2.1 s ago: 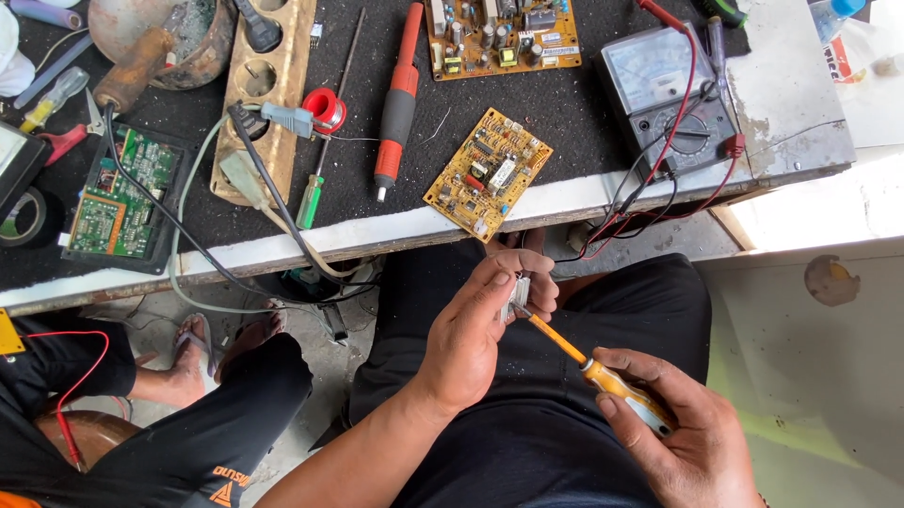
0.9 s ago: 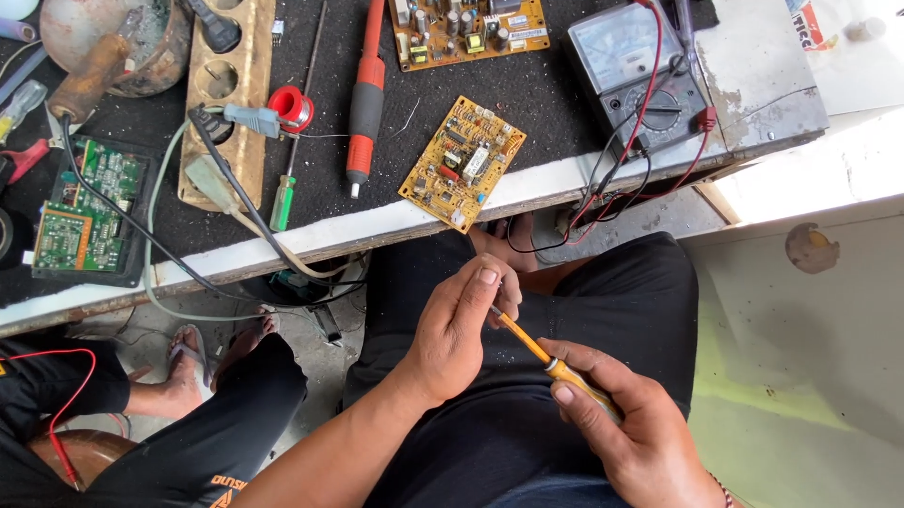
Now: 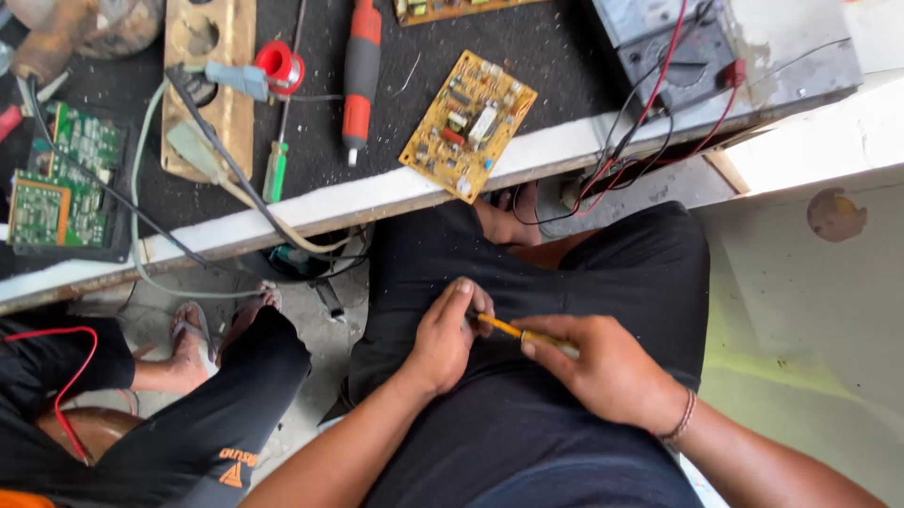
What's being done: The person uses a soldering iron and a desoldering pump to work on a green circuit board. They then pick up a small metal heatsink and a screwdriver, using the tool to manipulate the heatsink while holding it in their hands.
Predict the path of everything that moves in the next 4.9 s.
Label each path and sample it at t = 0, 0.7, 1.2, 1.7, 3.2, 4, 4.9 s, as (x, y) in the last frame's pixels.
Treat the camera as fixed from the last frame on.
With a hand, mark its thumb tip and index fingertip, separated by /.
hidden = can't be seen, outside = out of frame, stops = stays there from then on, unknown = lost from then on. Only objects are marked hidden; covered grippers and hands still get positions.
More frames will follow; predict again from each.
small finned metal heatsink: (473, 317) hidden hidden (473, 296) (557, 285) (573, 294) (553, 287)
orange-handled screwdriver: (528, 336) (516, 305) (514, 306) (518, 309) (610, 267) (633, 293) (618, 304)
left hand: (467, 286)/(478, 309) (473, 265)/(482, 287) (470, 266)/(479, 287) (470, 261)/(481, 283) (551, 304)/(559, 246) (559, 300)/(568, 284) (556, 317)/(553, 255)
right hand: (524, 347)/(512, 329) (508, 308)/(504, 295) (500, 313)/(499, 301) (515, 325)/(497, 291) (575, 297)/(578, 270) (579, 324)/(602, 307) (579, 332)/(589, 316)

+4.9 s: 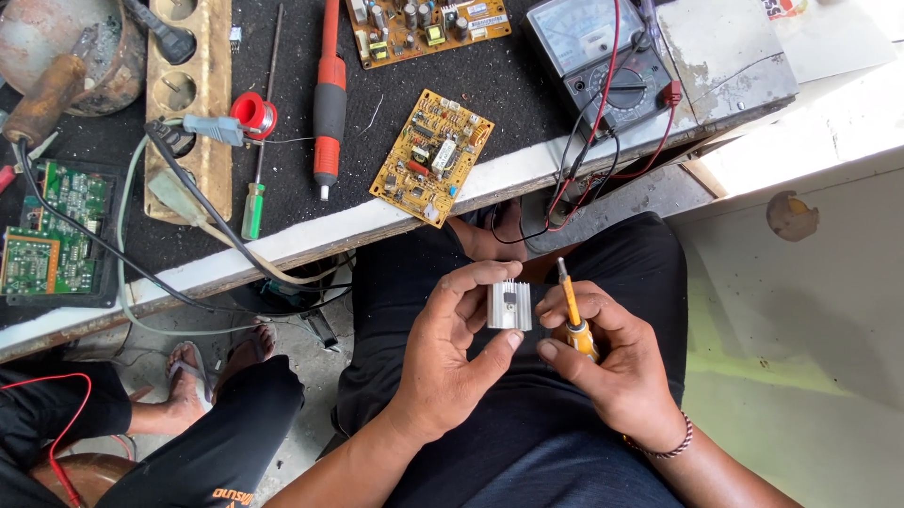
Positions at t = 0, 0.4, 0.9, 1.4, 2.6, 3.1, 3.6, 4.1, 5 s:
small finned metal heatsink: (510, 306) (519, 321) (522, 322) (520, 322) (521, 318) (541, 325) (536, 312) stops
orange-handled screwdriver: (576, 317) (580, 304) (581, 307) (577, 305) (594, 300) (609, 290) (600, 293) stops
left hand: (516, 335)/(507, 276) (517, 351)/(519, 290) (521, 348)/(523, 289) (522, 337)/(521, 289) (498, 309)/(510, 291) (519, 336)/(530, 306) (523, 337)/(513, 305) stops
right hand: (543, 347)/(551, 331) (537, 345)/(553, 320) (539, 347)/(554, 322) (536, 345)/(549, 321) (546, 340)/(550, 305) (570, 311)/(567, 293) (561, 321)/(560, 298) (562, 318)/(556, 294) (561, 317)/(553, 291)

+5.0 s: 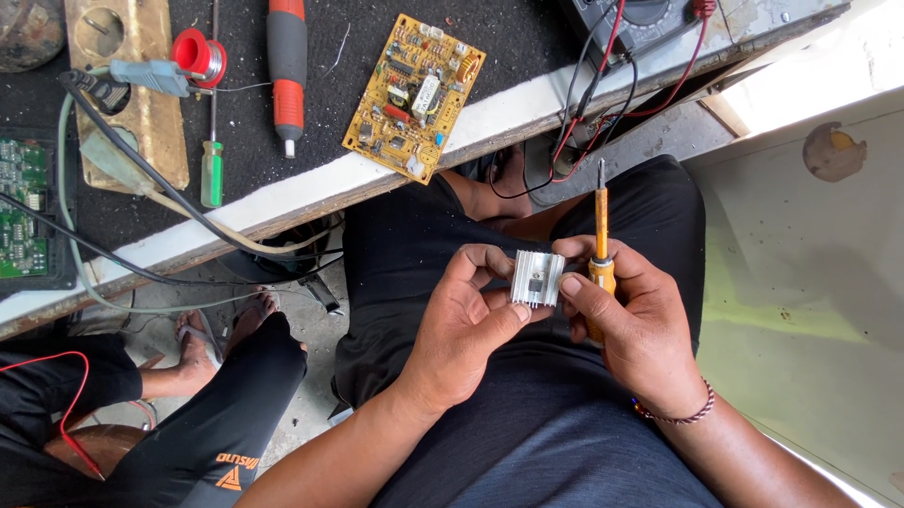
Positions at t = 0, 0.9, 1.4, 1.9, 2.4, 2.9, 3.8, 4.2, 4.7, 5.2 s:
small finned metal heatsink: (537, 278) (533, 278) (533, 279) (530, 280) (527, 282) (520, 274) (339, 122) (361, 101) (370, 108) (367, 124)
orange-handled screwdriver: (602, 254) (598, 254) (598, 253) (597, 254) (596, 255) (597, 256) (468, 27) (420, 8) outside outside
left hand: (527, 309)/(509, 276) (526, 307)/(506, 274) (527, 312)/(503, 275) (528, 314)/(502, 277) (527, 315)/(501, 274) (522, 291)/(495, 259) (348, 122)/(336, 87) (361, 125)/(357, 89) (368, 118)/(367, 84) (367, 125)/(368, 83)
right hand: (565, 281)/(556, 252) (562, 280)/(553, 253) (562, 282)/(552, 252) (556, 284)/(550, 256) (553, 290)/(550, 257) (555, 289)/(550, 258) (439, 34)/outside (382, 19)/outside unknown

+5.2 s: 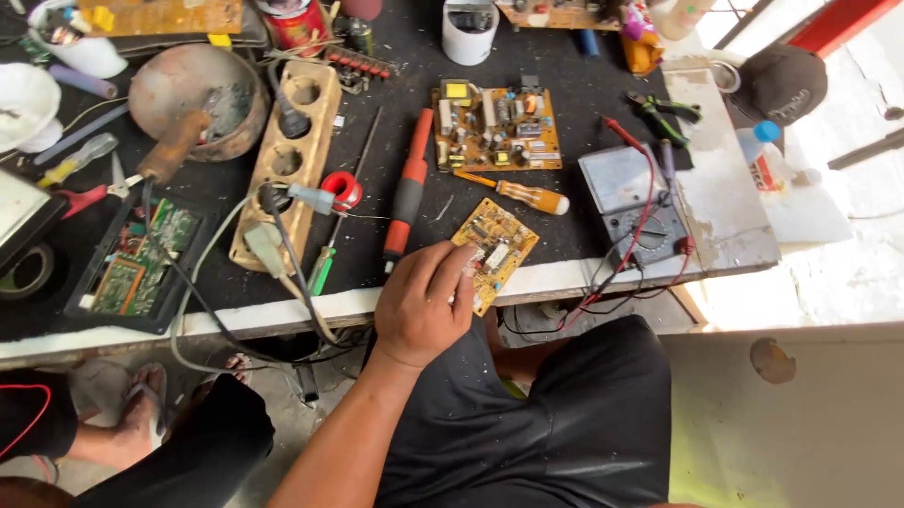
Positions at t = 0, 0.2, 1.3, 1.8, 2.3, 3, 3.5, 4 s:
small finned metal heatsink: (466, 271) hidden hidden hidden hidden (452, 278) (441, 329) (470, 350)
long green-handled screwdriver: (345, 207) (345, 207) (345, 207) (348, 204) (351, 212) (696, 271) (639, 400) (597, 457)
left hand: (466, 271)/(475, 245) (465, 271)/(477, 250) (460, 274)/(456, 283) (465, 276)/(455, 284) (470, 282)/(468, 256) (460, 273)/(457, 256) (424, 300)/(463, 290) (466, 310)/(491, 334)

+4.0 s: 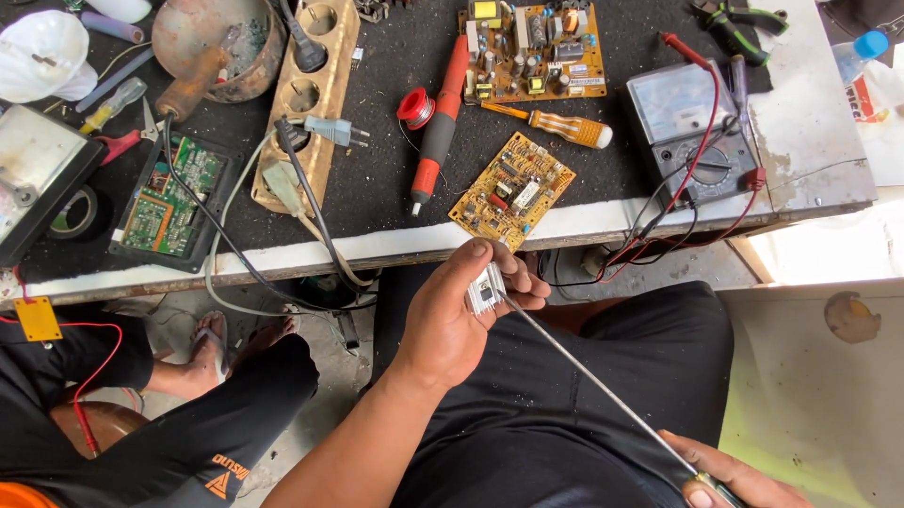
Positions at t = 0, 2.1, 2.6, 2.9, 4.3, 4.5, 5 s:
small finned metal heatsink: (486, 289) hidden (472, 366) (477, 382) (483, 347) stops
long green-handled screwdriver: (629, 412) hidden (596, 442) (604, 451) (597, 423) (594, 422) (577, 407)
left hand: (481, 246)/(508, 273) (478, 316)/(501, 286) (476, 341)/(479, 290) (489, 356)/(515, 320) (482, 310)/(521, 333) stops

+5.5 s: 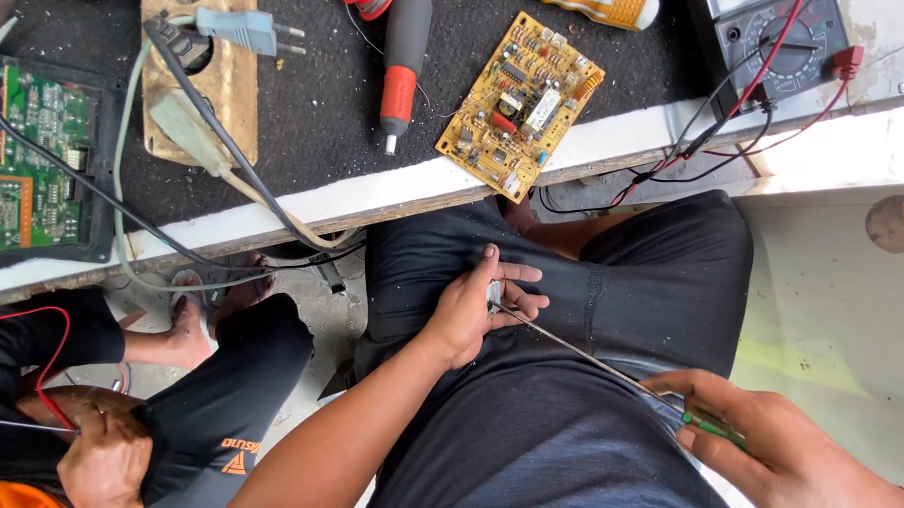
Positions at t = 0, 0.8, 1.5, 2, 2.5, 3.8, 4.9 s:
small finned metal heatsink: (494, 295) (491, 296) (492, 293) (491, 290) (488, 292) (464, 340) (444, 312)
long green-handled screwdriver: (633, 382) (610, 385) (619, 386) (619, 372) (614, 354) outside outside
left hand: (490, 248)/(537, 278) (489, 253)/(535, 284) (488, 255)/(530, 290) (492, 250)/(527, 287) (488, 248)/(523, 285) (490, 322)/(506, 288) (475, 347)/(443, 224)
right hand: (678, 428)/(642, 390) (649, 429)/(619, 391) (658, 399)/(610, 398) (650, 399)/(620, 380) (656, 393)/(625, 351) (556, 67)/outside (499, 299)/(475, 209)

